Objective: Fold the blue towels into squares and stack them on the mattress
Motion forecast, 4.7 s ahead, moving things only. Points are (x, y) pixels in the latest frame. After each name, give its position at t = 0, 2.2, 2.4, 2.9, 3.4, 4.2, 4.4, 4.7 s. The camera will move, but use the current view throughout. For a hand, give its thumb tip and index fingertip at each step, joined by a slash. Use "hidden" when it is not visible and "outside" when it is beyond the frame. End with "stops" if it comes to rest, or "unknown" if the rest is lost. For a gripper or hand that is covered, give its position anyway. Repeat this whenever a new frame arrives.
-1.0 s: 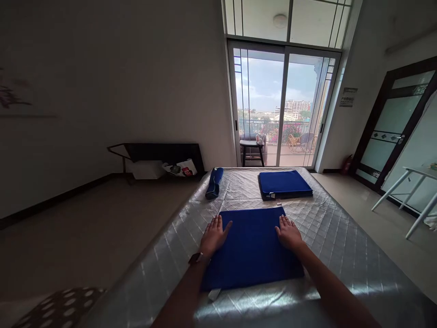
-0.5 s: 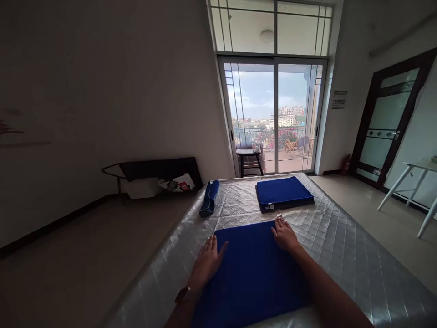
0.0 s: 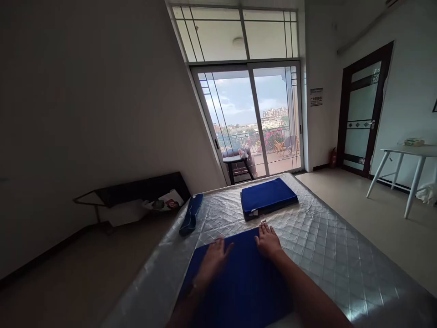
folded blue towel: (238, 280) (234, 279) (233, 280) (231, 275) (241, 327) (258, 177) (267, 193) (267, 194)
left hand: (231, 246)/(224, 237) outside outside outside (114, 313)/(132, 294) (238, 185)/(238, 186) (246, 210)/(248, 209) (246, 211)/(248, 212)

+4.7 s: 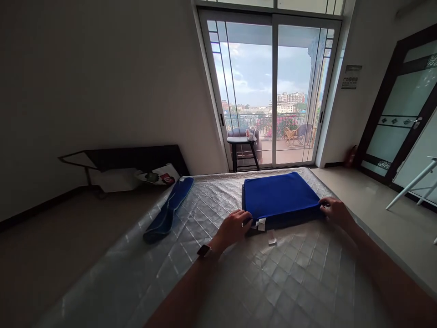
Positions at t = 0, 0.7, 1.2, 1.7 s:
left hand: (250, 219)/(252, 220) (257, 224)/(255, 215) (256, 223)/(261, 218) (245, 232)/(247, 229)
right hand: (321, 204)/(317, 203) (319, 213)/(314, 207) (318, 210)/(309, 206) (310, 217)/(307, 213)

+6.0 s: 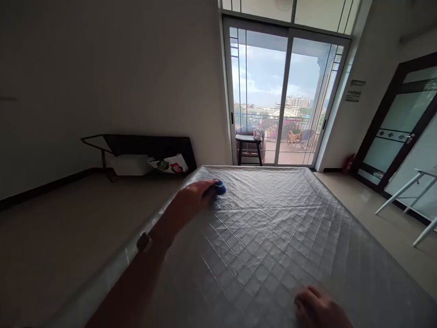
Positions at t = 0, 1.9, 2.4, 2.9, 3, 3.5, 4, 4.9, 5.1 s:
loose blue towel: (218, 189) hidden hidden (249, 199) (247, 218) (249, 248) (245, 274) (250, 273) (250, 273)

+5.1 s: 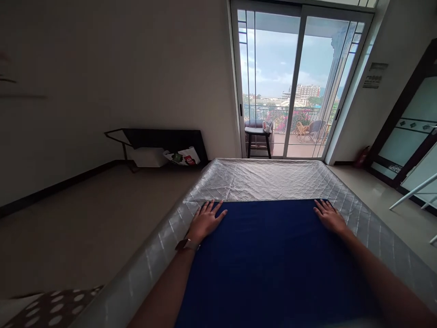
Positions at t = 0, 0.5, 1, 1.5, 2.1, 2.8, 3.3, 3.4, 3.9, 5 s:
left hand: (226, 210)/(221, 199) (229, 209)/(223, 199) (230, 206)/(225, 196) (255, 209)/(249, 200) (231, 206)/(226, 197) (214, 219)/(204, 209) (212, 218)/(203, 209) (212, 218)/(204, 209) (211, 217)/(205, 207) (174, 286)/(181, 265)
right hand: (315, 208)/(315, 199) (324, 210)/(324, 202) (317, 208)/(320, 200) (316, 207)/(320, 199) (316, 207)/(320, 199) (317, 207)/(320, 199) (285, 236)/(285, 220) (286, 237)/(285, 221) (332, 226)/(333, 214) (331, 226)/(331, 214)

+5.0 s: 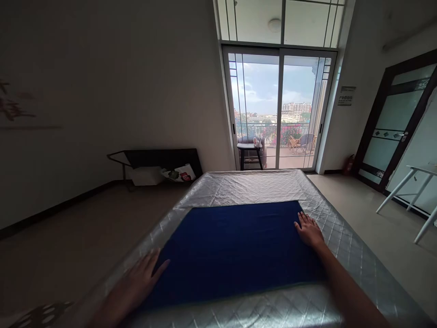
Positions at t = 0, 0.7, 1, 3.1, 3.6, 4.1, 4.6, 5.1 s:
loose blue towel: (239, 248) (239, 248) (237, 246) (212, 266) (258, 257) (265, 265) (263, 265) (262, 261)
left hand: (157, 278)/(165, 263) (127, 298)/(122, 312) (128, 302)/(124, 312) unknown
right hand: (295, 222)/(298, 213) (299, 224)/(298, 219) (318, 266)/(318, 270) (172, 195)/(176, 202) (239, 181)/(241, 183) (285, 202)/(283, 203) (285, 205)/(283, 204) (284, 206)/(282, 206)

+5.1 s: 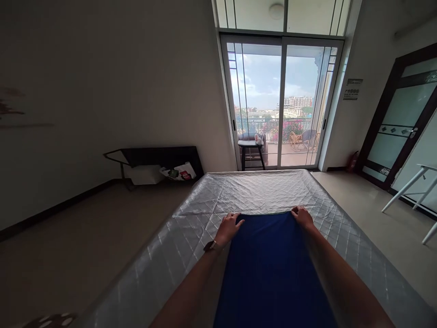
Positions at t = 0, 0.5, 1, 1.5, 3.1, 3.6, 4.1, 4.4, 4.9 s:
loose blue towel: (270, 272) (269, 263) (256, 257) hidden hidden hidden hidden outside (228, 205)
left hand: (243, 220)/(242, 216) (241, 212)/(235, 213) (214, 209)/(215, 202) unknown
right hand: (292, 211)/(290, 211) (291, 205)/(289, 203) (295, 176)/(294, 177) (283, 156)/(283, 154) outside unknown

